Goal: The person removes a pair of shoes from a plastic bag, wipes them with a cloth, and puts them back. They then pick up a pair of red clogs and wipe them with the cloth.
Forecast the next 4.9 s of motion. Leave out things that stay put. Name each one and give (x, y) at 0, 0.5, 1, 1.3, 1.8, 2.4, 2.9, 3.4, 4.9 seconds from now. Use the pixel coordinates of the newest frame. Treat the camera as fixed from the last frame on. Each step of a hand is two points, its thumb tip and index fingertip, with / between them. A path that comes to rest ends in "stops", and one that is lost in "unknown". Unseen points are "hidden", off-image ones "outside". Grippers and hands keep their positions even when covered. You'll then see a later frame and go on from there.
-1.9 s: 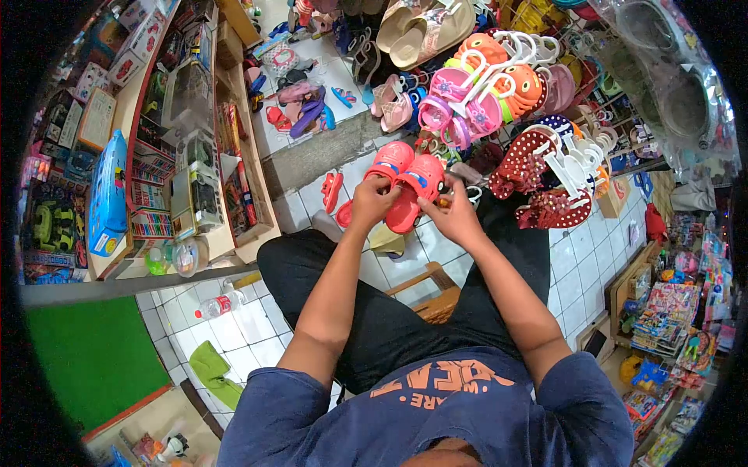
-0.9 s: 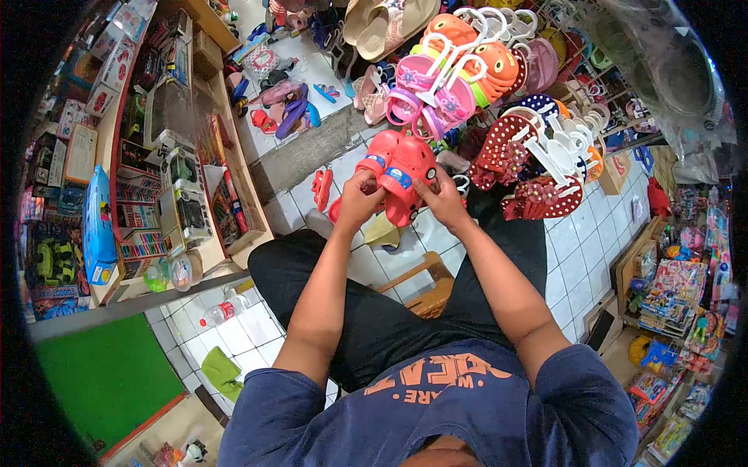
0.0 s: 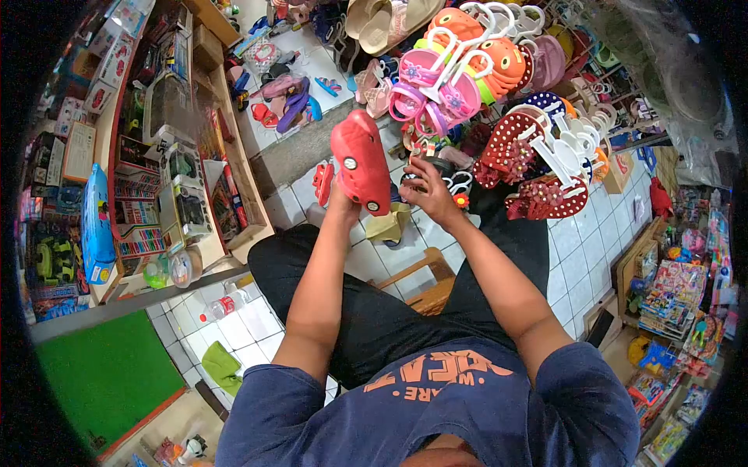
pair of red clogs: (361, 161) (378, 172) (402, 173) (401, 172) (405, 176) (396, 210) (392, 218) (376, 201) (402, 168)
left hand: (351, 162)/(361, 155) (366, 172)/(377, 166) (401, 183)/(403, 172) (396, 182)/(400, 168) (401, 188)/(402, 170) (328, 176)/(372, 150) (300, 199)/(382, 162) (296, 181)/(357, 141) (414, 197)/(415, 197)
right hand: (400, 192)/(413, 158) (388, 221)/(414, 157) (388, 223)/(427, 151) (395, 221)/(424, 150) (398, 222)/(429, 148) (415, 209)/(385, 196) (430, 203)/(388, 207) (431, 177)/(383, 194) (412, 193)/(421, 182)

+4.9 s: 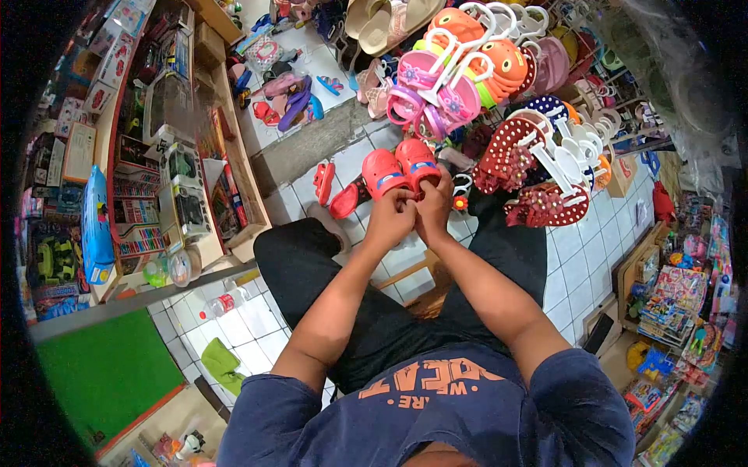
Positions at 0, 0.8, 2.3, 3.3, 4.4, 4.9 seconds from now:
pair of red clogs: (401, 170) (394, 165) (343, 182) (272, 168) (262, 149) (265, 153)
left hand: (413, 200)/(414, 200) (402, 190)/(394, 188) (340, 183)/(330, 183) (273, 170)/(265, 162) (264, 154)/(256, 152) (267, 157)/(258, 155)
right hand: (411, 196)/(420, 185) (410, 195)/(414, 182) (383, 196)/(386, 196) (344, 184)/(344, 188) (286, 143)/(285, 136) (300, 153)/(296, 143)

